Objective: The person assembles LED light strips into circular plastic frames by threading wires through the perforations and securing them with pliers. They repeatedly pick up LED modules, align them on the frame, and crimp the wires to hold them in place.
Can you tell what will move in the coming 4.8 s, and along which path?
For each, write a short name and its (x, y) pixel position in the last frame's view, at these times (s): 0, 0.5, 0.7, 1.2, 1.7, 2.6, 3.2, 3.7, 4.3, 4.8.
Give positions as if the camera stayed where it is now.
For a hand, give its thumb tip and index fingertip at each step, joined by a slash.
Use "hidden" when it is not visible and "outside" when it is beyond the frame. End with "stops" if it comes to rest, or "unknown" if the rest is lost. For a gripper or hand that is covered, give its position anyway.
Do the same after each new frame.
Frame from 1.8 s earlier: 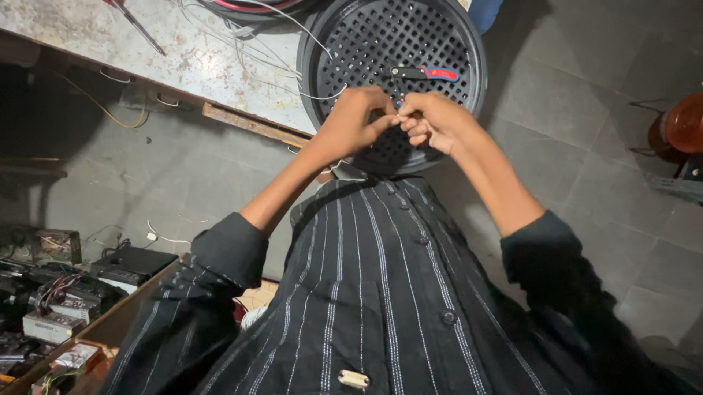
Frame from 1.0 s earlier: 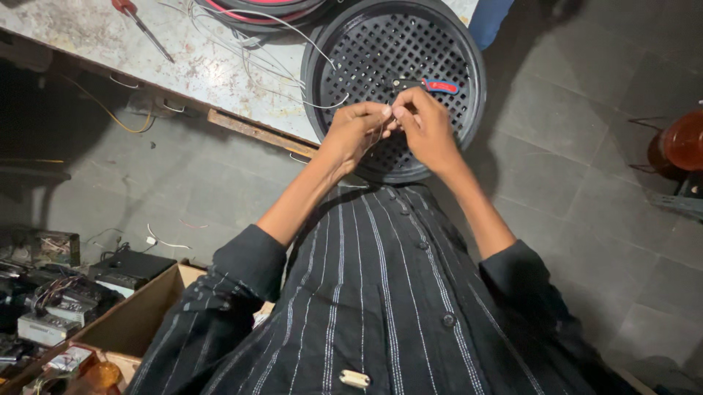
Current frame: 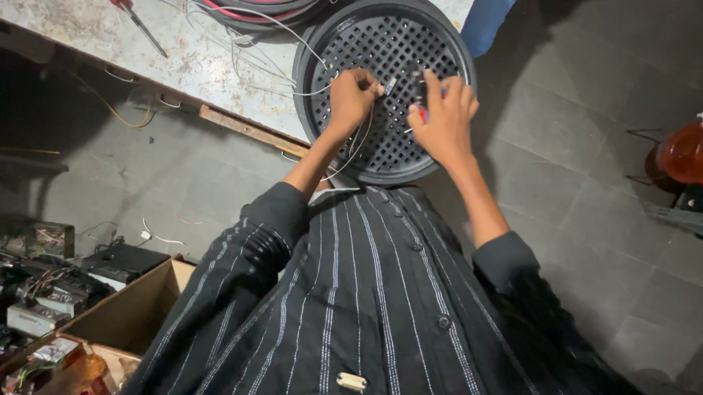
red and blue wire cutter pliers: (421, 97) (431, 100) (444, 96) (431, 89) (409, 71) (194, 22) (230, 42) stops
round black perforated grille with red rim: hidden hidden hidden hidden outside outside outside outside (420, 1) (413, 28)
white lead wire: (360, 143) (363, 120) (352, 107) stops
white lead wire: hidden hidden hidden hidden hidden hidden hidden outside (430, 131) (384, 145)
left hand: (382, 85)/(375, 84) (366, 87)/(355, 80) (327, 114)/(313, 117) (338, 139)/(303, 138) (344, 120)/(303, 121) (183, 14)/(182, 23) (207, 20)/(174, 7) (311, 68)/(312, 23) (319, 31)/(329, 9) (308, 40)/(302, 10)
right hand: (412, 109)/(428, 71) (420, 116)/(443, 78) (431, 110)/(457, 76) (415, 103)/(445, 67) (397, 89)/(417, 48) outside outside outside (413, 80)/(422, 81) (382, 117)/(383, 112)

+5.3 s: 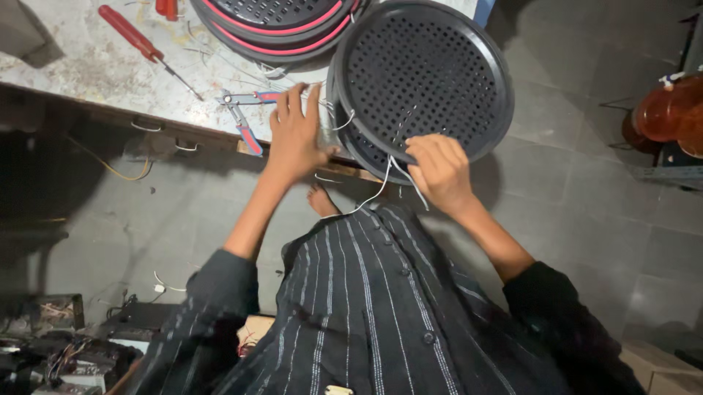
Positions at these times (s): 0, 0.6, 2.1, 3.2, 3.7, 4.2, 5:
round black perforated grille with red rim: (424, 81) (423, 56) (444, 4) (414, 83) (410, 90) (411, 98) (424, 91)
white lead wire: (413, 184) (431, 162) outside (398, 127) (384, 135) (389, 133) (392, 136)
left hand: (331, 153)/(315, 88) (429, 147)/(447, 125) (471, 9)/(482, 31) (396, 122)/(405, 134) (369, 138)/(376, 152) (373, 166)/(368, 181) (303, 134)/(296, 146)
right hand: (413, 166)/(412, 152) (463, 76)/(480, 63) outside (412, 128)/(418, 116) (395, 120)/(394, 120) (406, 102)/(408, 105) (407, 104)/(413, 106)

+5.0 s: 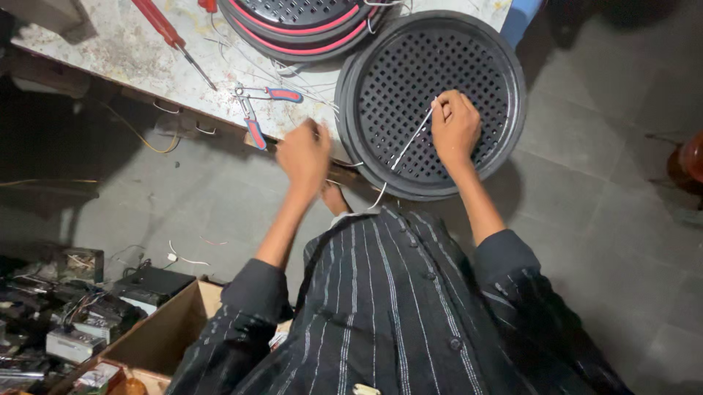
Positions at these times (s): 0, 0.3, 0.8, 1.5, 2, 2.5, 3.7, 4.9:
red and blue wire cutter pliers: (256, 104) (245, 100) (211, 107) (481, 170) (468, 162) (448, 148) (424, 175) (422, 176)
white lead wire: (414, 136) (407, 134) (412, 129) (396, 141) (385, 149) (429, 128) (419, 151) (416, 155)
left hand: (323, 126)/(315, 137) (258, 122)/(225, 121) (222, 134)/(211, 135) (437, 142)/(434, 131) (417, 113)/(419, 118) (431, 129)/(430, 133) (413, 151)/(417, 152) (412, 155)/(412, 153)
right hand: (435, 103)/(441, 106) (428, 99)/(438, 101) (442, 94)/(445, 96) (472, 179)/(467, 145) (460, 171)/(469, 150) (450, 168)/(458, 143) (418, 187)/(426, 181) (422, 193)/(432, 184)

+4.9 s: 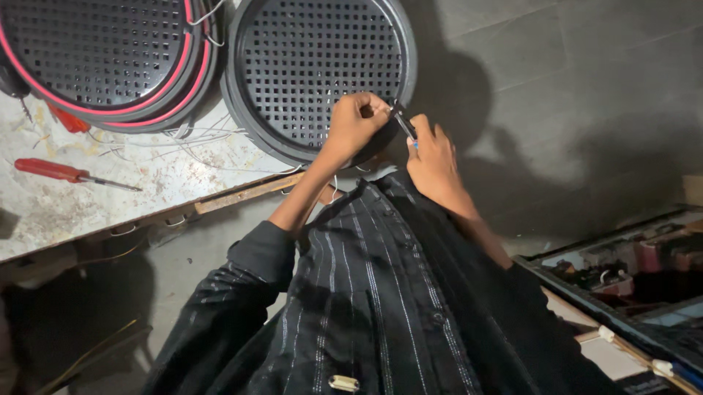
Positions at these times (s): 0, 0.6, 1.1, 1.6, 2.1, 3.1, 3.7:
red and blue wire cutter pliers: (405, 125) (426, 90) (439, 43) (455, 52) (434, 59) (433, 154) (432, 152)
white lead wire: (387, 111) (364, 122) (366, 97) (369, 103) (380, 118) (420, 129) (421, 129)
left hand: (383, 113)/(382, 111) (371, 99)/(375, 98) (359, 53)/(355, 53) (366, 56)/(363, 56) (403, 79)/(406, 81) (419, 133)/(417, 133) (423, 133)/(422, 133)
right hand: (416, 139)/(420, 125) (402, 106)/(414, 82) (419, 60)/(426, 42) (435, 71)/(440, 54) (409, 78)/(416, 59) (422, 161)/(426, 158) (422, 161)/(423, 170)

